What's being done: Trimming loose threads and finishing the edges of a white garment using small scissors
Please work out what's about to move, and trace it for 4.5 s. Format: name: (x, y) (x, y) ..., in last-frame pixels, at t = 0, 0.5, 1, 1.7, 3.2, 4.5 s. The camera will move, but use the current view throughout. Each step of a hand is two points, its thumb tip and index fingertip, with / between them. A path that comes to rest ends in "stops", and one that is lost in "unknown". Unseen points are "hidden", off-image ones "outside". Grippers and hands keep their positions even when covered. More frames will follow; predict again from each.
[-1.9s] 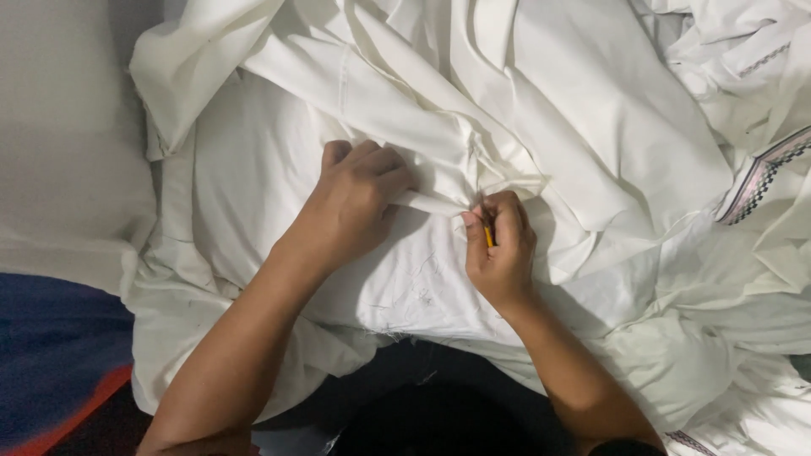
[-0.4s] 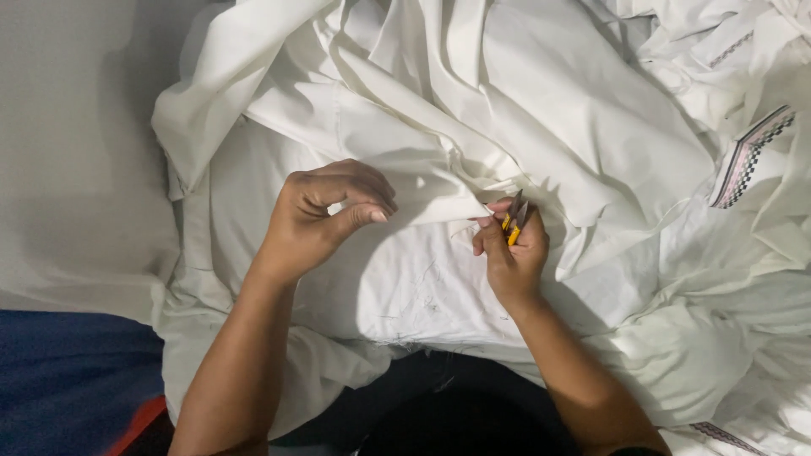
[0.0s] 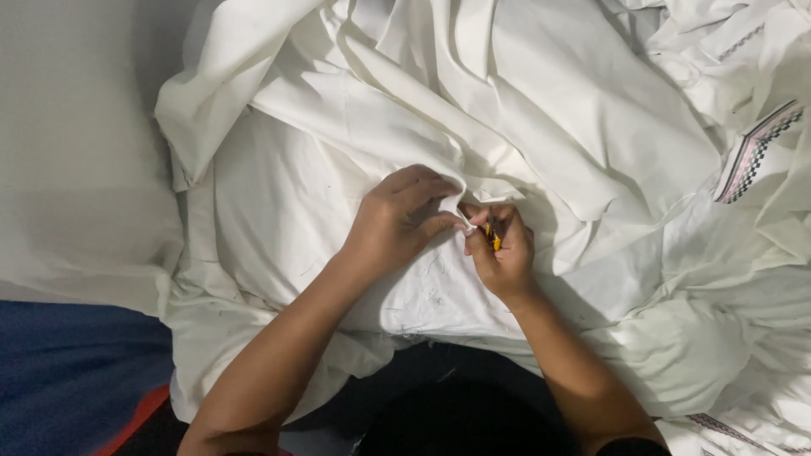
white garment with checkered trim: (456, 111) (460, 110) (454, 102) (468, 109) (480, 126) (474, 138)
yellow-handled thread snips: (493, 233) (519, 215) (566, 247) (721, 195) (706, 231) (687, 256)
left hand: (465, 218)/(458, 188) (463, 302)/(457, 309) (367, 165)/(378, 145) (421, 251)/(399, 246) (279, 182)/(233, 161) (464, 226)/(457, 200)
right hand: (471, 225)/(477, 223) (494, 216)/(497, 203) (529, 249)/(532, 231) (675, 190)/(709, 178) (641, 234)/(669, 231) (670, 232)/(675, 237)

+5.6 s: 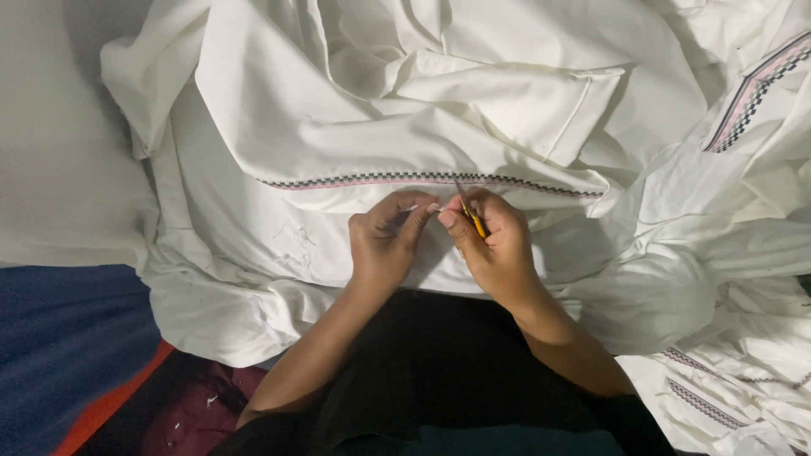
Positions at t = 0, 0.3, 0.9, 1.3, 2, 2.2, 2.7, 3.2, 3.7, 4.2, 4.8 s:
white garment with checkered trim: (418, 104) (417, 106) (421, 106) (422, 107) (419, 108) (418, 108) (418, 108) (419, 105) (418, 100) (419, 90) (398, 69)
yellow-handled thread snips: (470, 212) (463, 242) (445, 242) (447, 239) (453, 226) (448, 226) (444, 224) (445, 219) (446, 212) (461, 191) (525, 157)
left hand: (433, 204)/(432, 200) (415, 200)/(416, 199) (413, 202)/(414, 203) (411, 201)/(412, 203) (420, 210)/(410, 208) (416, 211)/(408, 210) (418, 212)/(411, 208) (414, 206)/(405, 200) (419, 199)/(407, 193) (419, 182)/(400, 161) (360, 136)/(298, 96)
right hand: (442, 215)/(447, 220) (470, 232)/(440, 233) (449, 230)/(426, 244) (450, 230)/(430, 244) (441, 239)/(455, 214) (438, 240)/(453, 217) (436, 236)/(448, 215) (438, 231)/(450, 214) (437, 224)/(447, 207) (457, 200)/(462, 189) (524, 147)/(522, 148)

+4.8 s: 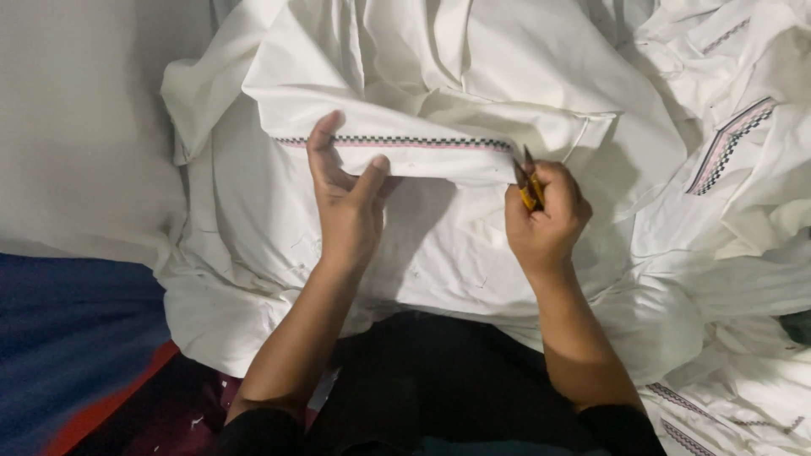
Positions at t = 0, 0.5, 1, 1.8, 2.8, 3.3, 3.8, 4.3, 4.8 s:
white garment with checkered trim: (424, 101) (427, 92) (430, 93) (430, 91) (430, 93) (430, 95) (428, 95) (429, 93) (425, 78)
yellow-handled thread snips: (530, 184) (497, 190) (451, 192) (452, 192) (458, 192) (453, 195) (450, 194) (485, 192) (507, 131)
left hand: (386, 156)/(335, 118) (402, 160)/(360, 127) (414, 171)/(371, 132) (415, 173)/(370, 138) (416, 174)/(374, 140) (417, 177)/(372, 142) (414, 177)/(370, 142) (416, 177)/(372, 144) (330, 131)/(289, 114)
right hand: (529, 175)/(528, 175) (486, 191)/(500, 177) (437, 207)/(459, 178) (441, 206)/(460, 182) (453, 204)/(460, 189) (437, 209)/(455, 188) (438, 205)/(453, 189) (477, 199)/(474, 196) (484, 131)/(495, 134)

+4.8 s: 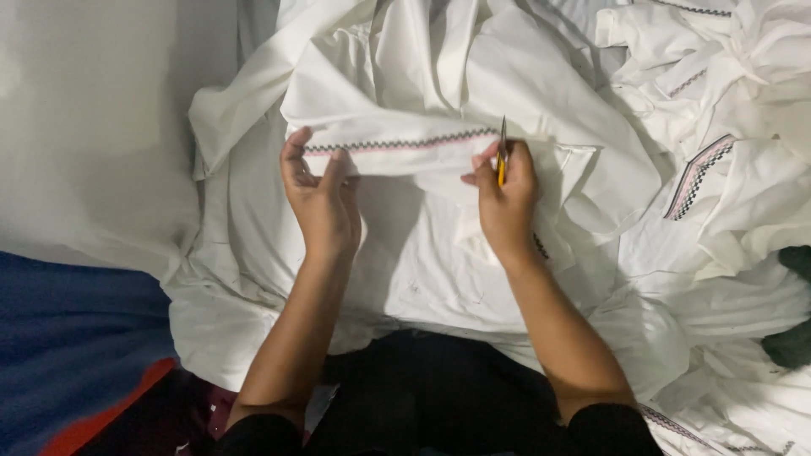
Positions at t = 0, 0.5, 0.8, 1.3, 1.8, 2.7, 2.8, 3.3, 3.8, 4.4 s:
white garment with checkered trim: (431, 108) (429, 94) (439, 113) (457, 120) (454, 126) (456, 127) (458, 127) (452, 132) stops
yellow-handled thread snips: (502, 156) (555, 154) (566, 191) (552, 216) (476, 228) (467, 267) (480, 252) (475, 250) (498, 202) (515, 214)
left hand: (343, 152)/(308, 135) (331, 160)/(309, 146) (339, 158)/(327, 154) (385, 179)/(388, 164) (381, 197)/(372, 176) (389, 195)/(392, 179) (395, 198)/(397, 184) (393, 199)/(397, 205) (391, 203)/(405, 217) (411, 192)/(411, 190)
right hand: (482, 155)/(491, 158) (525, 155)/(536, 157) (538, 187)/(547, 193) (535, 206)/(539, 202) (471, 235)/(474, 221) (446, 259)/(450, 250) (459, 240)/(463, 233) (446, 240)/(451, 242) (458, 196)/(475, 206) (480, 213)/(497, 217)

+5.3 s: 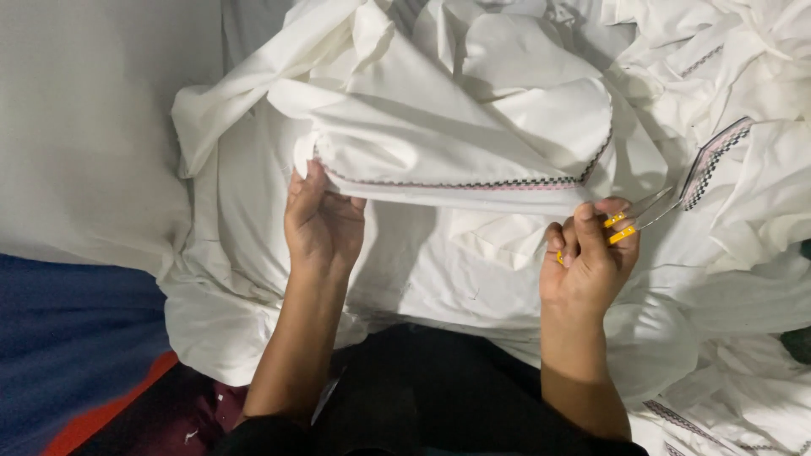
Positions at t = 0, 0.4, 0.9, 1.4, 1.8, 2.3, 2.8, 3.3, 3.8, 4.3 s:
white garment with checkered trim: (444, 120) (432, 131) (426, 133) (431, 133) (430, 134) (431, 135) (430, 133) (426, 134) stops
yellow-handled thread snips: (625, 224) (576, 213) (591, 215) (577, 216) (574, 225) (577, 221) (604, 214) (597, 210) (467, 253) (498, 217)
left hand: (312, 167)/(321, 151) (288, 183)/(257, 169) (288, 215)/(270, 161) (407, 232)/(323, 186) (437, 228)/(423, 160) (439, 220)/(424, 177) (383, 209)/(378, 204) (339, 217)/(331, 251) (384, 224)/(383, 193) (398, 220)/(402, 189)
right hand: (583, 208)/(605, 207) (538, 207)/(546, 200) (552, 206)/(556, 195) (539, 207)/(542, 196) (533, 215)/(540, 203) (535, 211)/(543, 200) (562, 206)/(571, 195) (575, 199)/(569, 193) (437, 231)/(443, 219) (467, 204)/(462, 199)

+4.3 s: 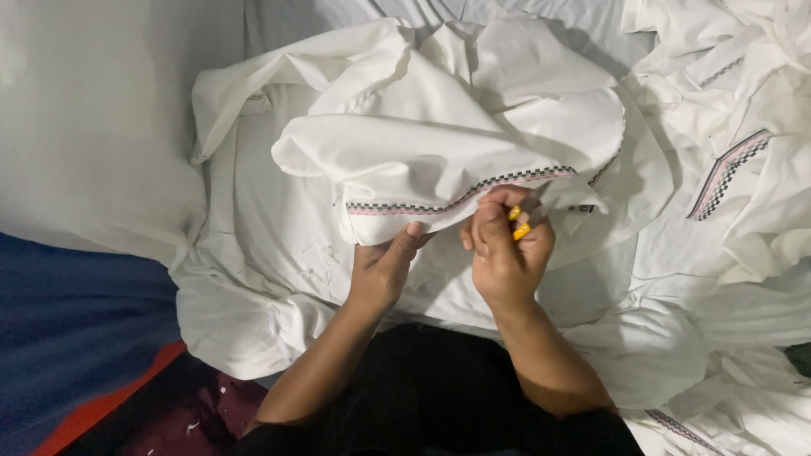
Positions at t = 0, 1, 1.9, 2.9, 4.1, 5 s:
yellow-handled thread snips: (522, 219) (503, 226) (436, 235) (416, 253) (411, 256) (404, 247)
left hand: (420, 218)/(425, 188) (424, 212)/(436, 225) (396, 241)/(404, 227) (382, 229)/(394, 225) (371, 212)/(371, 220) (373, 223)/(375, 230)
right hand: (491, 205)/(486, 200) (477, 204)/(471, 211) (407, 228)/(424, 211) (415, 239)/(411, 235) (416, 243)/(397, 262) (409, 237)/(395, 258)

